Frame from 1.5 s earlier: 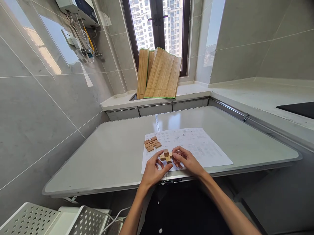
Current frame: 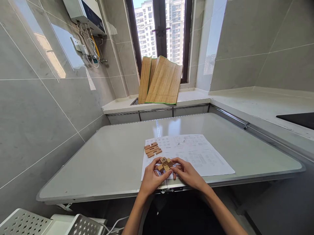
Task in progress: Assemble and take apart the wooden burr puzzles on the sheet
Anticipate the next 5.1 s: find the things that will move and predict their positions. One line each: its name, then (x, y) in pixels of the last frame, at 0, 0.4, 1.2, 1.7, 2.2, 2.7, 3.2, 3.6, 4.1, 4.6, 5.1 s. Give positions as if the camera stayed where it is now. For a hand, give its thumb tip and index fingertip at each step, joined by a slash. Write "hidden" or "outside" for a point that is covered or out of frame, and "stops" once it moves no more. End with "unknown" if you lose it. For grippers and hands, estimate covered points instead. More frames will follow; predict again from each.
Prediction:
pale notched wooden block: (163, 166) (164, 166) (164, 166) (163, 166) (164, 166) (163, 166) (164, 164) (162, 163) (163, 164) (159, 157) (155, 159)
pale notched wooden block: (165, 163) (165, 163) (165, 164) (165, 163) (165, 164) (165, 163) (167, 157) (167, 156) (167, 156) (163, 163) (163, 165)
pale notched wooden block: (168, 164) (169, 163) (169, 163) (168, 163) (168, 162) (168, 162) (171, 158) (171, 157) (171, 158) (168, 163) (166, 161)
left hand: (171, 171)/(165, 160) (171, 171)/(165, 162) (172, 171)/(166, 162) (171, 171)/(166, 161) (171, 170)/(165, 160) (173, 172)/(168, 164) (169, 171)/(162, 158) (165, 167)/(159, 157) (167, 167)/(165, 165) (160, 163)/(159, 165) (157, 163)/(155, 168)
right hand: (170, 167)/(169, 164) (171, 166)/(169, 163) (171, 166)/(169, 163) (171, 165)/(169, 164) (171, 165)/(169, 163) (172, 166)/(170, 163) (174, 162)/(172, 160) (174, 161)/(172, 159) (174, 161)/(172, 159) (171, 165)/(170, 164) (171, 162)/(173, 163)

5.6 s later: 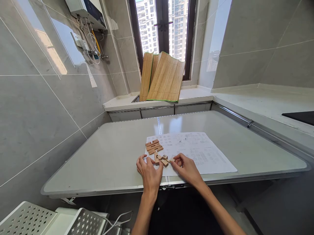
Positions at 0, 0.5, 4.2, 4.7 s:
pale notched wooden block: (164, 162) (163, 163) (155, 159) (155, 159)
left hand: (159, 161)/(155, 165) (165, 167)/(162, 158) unknown

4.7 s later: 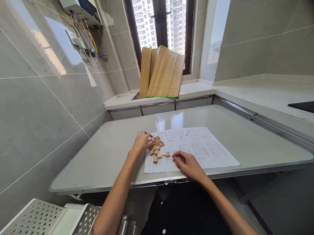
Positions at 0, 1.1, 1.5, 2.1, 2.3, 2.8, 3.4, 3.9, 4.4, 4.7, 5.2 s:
dark wooden slat with side notch: (158, 145) (160, 142) (167, 136) (188, 142) (188, 144) (182, 147) (175, 149) (176, 150) (170, 144) (167, 141) (166, 144)
dark wooden slat with closed slot: (156, 142) (159, 138) (166, 133) (192, 146) (189, 149) (184, 155) (186, 153) (189, 155) (189, 155) (189, 155) (192, 151)
dark wooden slat with side notch: (156, 138) (158, 136) (165, 130) (195, 149) (197, 149) (194, 147) (198, 147) (201, 148) hidden hidden hidden
left hand: (155, 141)/(152, 138) (158, 144)/(155, 142) (167, 138)/(163, 134) (190, 142)/(186, 138) (186, 144)/(182, 143) (184, 151)/(187, 156) (174, 151)/(176, 155) (176, 150)/(176, 153) (167, 146)/(164, 149) (165, 143)/(162, 145) (187, 153)/(188, 157)
right hand: (175, 158)/(173, 159) (175, 156)/(172, 158) (178, 149)/(179, 144) (189, 137)/(186, 138) (189, 139)/(186, 142) (185, 144)/(185, 152) (190, 145)/(196, 155) (193, 146)/(199, 157) (193, 147)/(201, 156) (194, 146)/(201, 157) (199, 143)/(197, 152)

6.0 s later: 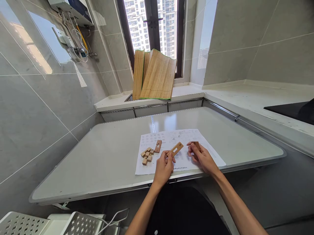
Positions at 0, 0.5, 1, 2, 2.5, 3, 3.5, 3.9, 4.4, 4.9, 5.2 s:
dark wooden slat with side notch: (158, 146) (158, 146) (158, 146) (158, 146) (158, 146) (158, 146) (159, 143) (162, 143) (170, 129) (181, 150) (180, 154)
dark wooden slat with closed slot: (176, 149) (177, 149) (179, 151) (176, 150) (181, 152) (181, 153) (183, 150) (183, 150) (180, 152) (175, 160) (174, 161)
dark wooden slat with side notch: (194, 146) (178, 154) (181, 155) (177, 152) (178, 150) (178, 150) (180, 146) (179, 146) (177, 148) (171, 155) (171, 157)
left hand: (173, 153)/(174, 155) (175, 155)/(175, 156) (177, 159)/(178, 158) (174, 158)/(175, 158) (176, 160)/(179, 157) (176, 161)/(180, 158) (161, 149)/(159, 146) (159, 145)/(156, 146) (168, 129)/(167, 132) (185, 139)/(181, 147) (185, 142)/(180, 150)
right hand: (191, 144)/(187, 146) (181, 156)/(181, 163) (181, 155)/(183, 164) (183, 156)/(187, 163) (182, 157)/(183, 163) (181, 157)/(181, 161) (182, 153)/(184, 159) (182, 153)/(184, 160) (181, 155)/(179, 159) (178, 159)/(178, 163) (179, 160)/(180, 164)

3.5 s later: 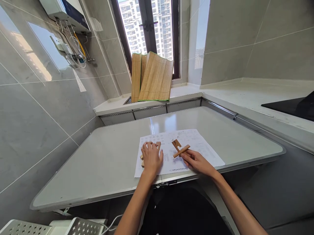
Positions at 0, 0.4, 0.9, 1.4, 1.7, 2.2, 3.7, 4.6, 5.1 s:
dark wooden slat with side notch: (158, 145) (161, 144) (167, 131) (179, 151) (178, 155) (181, 158) (181, 160) (177, 162) (175, 164)
dark wooden slat with closed slot: (182, 151) (182, 151) (179, 153) (175, 161) (175, 162) (174, 163) (175, 163) (178, 156) (175, 159)
dark wooden slat with side notch: (179, 148) (178, 147) (176, 149) (171, 157) stops
left hand: (160, 151)/(159, 148) (159, 147)/(156, 148) (165, 131)/(165, 134) (183, 140)/(179, 148) (183, 144)/(179, 152) (187, 150)/(176, 154) (188, 157)/(178, 152) (181, 155)/(175, 157) (178, 157)/(172, 158)
right hand: (181, 155)/(184, 160) (181, 155)/(183, 161) (180, 156)/(179, 160) (177, 161)/(177, 165) (178, 162)/(179, 166) stops

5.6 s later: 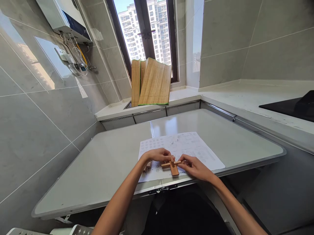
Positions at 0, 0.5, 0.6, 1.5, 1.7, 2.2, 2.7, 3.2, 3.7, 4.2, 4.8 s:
dark wooden slat with side notch: (174, 168) (176, 162) (177, 157) (183, 144) (192, 138) stops
dark wooden slat with closed slot: (173, 163) (175, 155) (177, 151) (183, 143) (192, 137) stops
dark wooden slat with side notch: (169, 164) (174, 159) (175, 154) (183, 144) (192, 138) stops
pale notched wooden block: hidden hidden hidden (147, 166) (147, 166) (146, 167) (153, 171) (155, 171) stops
pale notched wooden block: hidden hidden hidden (151, 161) (151, 162) (152, 163) (156, 166) (158, 164) (161, 160) stops
left hand: (176, 160)/(169, 164) (168, 150)/(165, 155) (157, 148)/(156, 151) (150, 167)/(146, 157) (150, 167)/(145, 158) (149, 168)/(145, 159) (158, 182)/(149, 159) (150, 180)/(149, 159) (149, 178)/(149, 161) (149, 177)/(148, 160) (152, 173)/(147, 159)
right hand: (178, 164)/(180, 166) (182, 158)/(183, 161) (184, 156)/(185, 158) (189, 143)/(191, 145) (196, 135)/(197, 137) (198, 134)/(200, 136) (164, 170)/(160, 157) (159, 171)/(157, 157) (163, 167)/(161, 154) (160, 167)/(160, 154) (159, 168)/(159, 155)

